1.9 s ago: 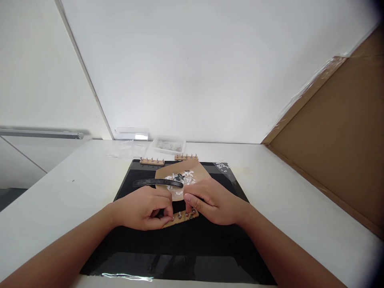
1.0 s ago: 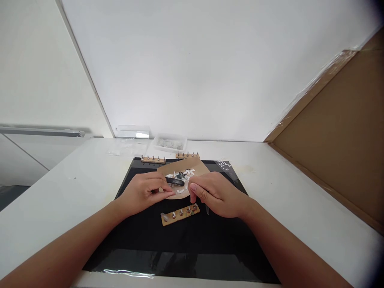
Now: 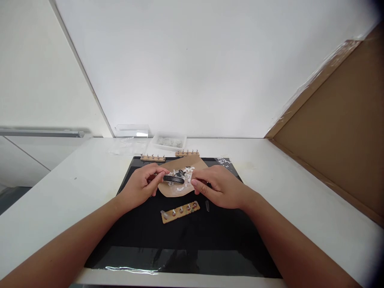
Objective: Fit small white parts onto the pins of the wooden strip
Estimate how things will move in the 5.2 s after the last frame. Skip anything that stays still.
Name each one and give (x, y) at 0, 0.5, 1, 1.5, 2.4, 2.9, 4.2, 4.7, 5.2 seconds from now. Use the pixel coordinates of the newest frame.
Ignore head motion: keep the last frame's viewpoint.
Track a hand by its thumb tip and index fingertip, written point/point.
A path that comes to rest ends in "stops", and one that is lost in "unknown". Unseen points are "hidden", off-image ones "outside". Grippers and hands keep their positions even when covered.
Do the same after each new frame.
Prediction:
left hand: (164, 173)/(170, 175) (165, 174)/(169, 179) (168, 180)/(169, 180) (169, 180)/(169, 180) (166, 179)/(169, 176) (165, 176)/(171, 172) (164, 178)/(172, 168) (164, 179)/(172, 168) (174, 191)/(182, 181)
right hand: (193, 183)/(200, 191) (206, 191)/(213, 190) (210, 203)/(206, 199) (210, 210)/(206, 202) (211, 209)/(215, 206) (214, 196)/(220, 198) (216, 192)/(224, 195) (213, 186)/(223, 188) (183, 194)/(191, 193)

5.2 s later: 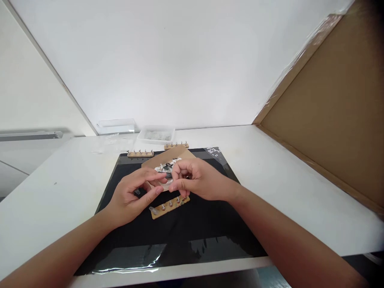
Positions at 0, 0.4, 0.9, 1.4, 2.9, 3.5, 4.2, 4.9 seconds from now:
clear artificial nail tip: hidden (165, 188) (166, 185) (168, 188) (176, 199) stops
left hand: (159, 187)/(167, 175) (158, 193)/(166, 191) (162, 190)/(163, 184) (164, 187)/(159, 184) (156, 187)/(148, 198) unknown
right hand: (167, 189)/(177, 186) (161, 202)/(172, 193) (163, 204)/(168, 184) (165, 200)/(166, 187) (175, 211)/(179, 199) (177, 210)/(180, 198) (181, 212)/(180, 196) (185, 208)/(187, 203)

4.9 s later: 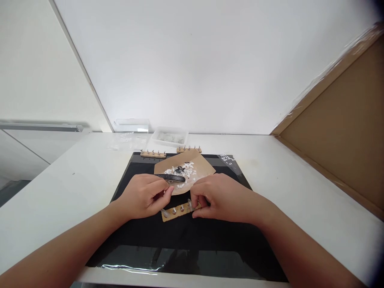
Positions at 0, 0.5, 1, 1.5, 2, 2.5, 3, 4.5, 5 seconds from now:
left hand: (170, 188)/(159, 198) (168, 183)/(164, 190) (166, 184)/(168, 184) (164, 183)/(165, 175) (162, 176)/(166, 167) (163, 181)/(165, 167) (164, 183)/(166, 167) (149, 157)/(152, 156) (144, 150)/(145, 155)
right hand: (198, 214)/(200, 210) (218, 146)/(212, 147) (240, 139)/(240, 143) (242, 150)/(236, 137) (239, 140)/(221, 150) (207, 177)/(211, 189) (202, 182)/(208, 192) (207, 159)/(205, 152) (209, 157)/(207, 150)

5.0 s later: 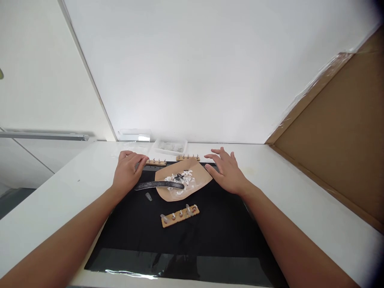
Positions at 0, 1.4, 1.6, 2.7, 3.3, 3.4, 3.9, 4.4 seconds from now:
clear artificial nail tip: hidden hidden hidden (181, 195) (185, 203) stops
left hand: (146, 158)/(146, 162) (135, 161)/(133, 155) (134, 161)/(133, 156) (172, 202)/(178, 196) (181, 206)/(186, 203) (181, 206)/(185, 203) (179, 205)/(181, 202) (180, 204)/(178, 203)

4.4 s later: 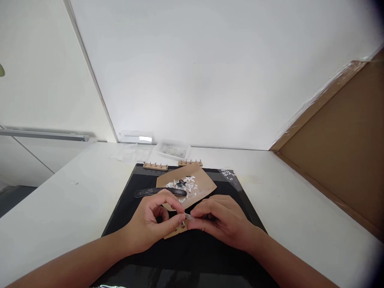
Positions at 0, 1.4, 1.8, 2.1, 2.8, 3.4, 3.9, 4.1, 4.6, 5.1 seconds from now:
clear artificial nail tip: (188, 216) (191, 214) (199, 218) (198, 217) (199, 216) (198, 216) stops
left hand: (184, 217)/(181, 214) (182, 212)/(178, 211) (177, 206)/(177, 204) (175, 206)/(176, 207) (173, 206)/(176, 209) (173, 207)/(176, 208) (173, 207)/(176, 208) (173, 207)/(179, 205) (173, 206)/(180, 180) (172, 206)/(181, 184)
right hand: (190, 226)/(195, 218) (193, 225)/(190, 210) (201, 232)/(199, 215) (199, 228)/(196, 214) (200, 227)/(195, 213) (200, 225)/(195, 214) (202, 221)/(198, 215) (203, 219)/(203, 219) (201, 218)/(206, 222) (202, 219)/(206, 223)

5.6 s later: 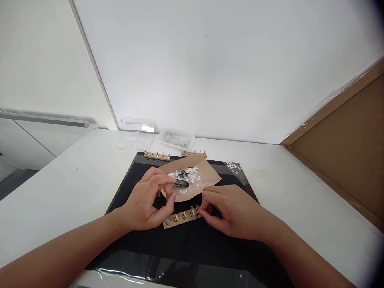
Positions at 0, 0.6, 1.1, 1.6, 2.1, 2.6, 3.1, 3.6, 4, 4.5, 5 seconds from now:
left hand: (171, 194)/(178, 181) (170, 191)/(175, 179) (175, 188)/(179, 188) (177, 191)/(179, 193) (160, 176)/(178, 163) (160, 171)/(149, 143) (156, 168)/(143, 137) (149, 160)/(149, 151) (153, 163)/(150, 168) (149, 158)/(151, 160) (149, 171)/(152, 157)
right hand: (205, 211)/(208, 215) (213, 186)/(217, 191) (242, 155)/(237, 148) (247, 155)/(239, 155) (239, 162)/(241, 148) (239, 161)/(239, 148) (218, 170)/(211, 157) (212, 179)/(205, 169) (213, 179)/(208, 175) (218, 168)/(211, 172) (217, 147)/(207, 138)

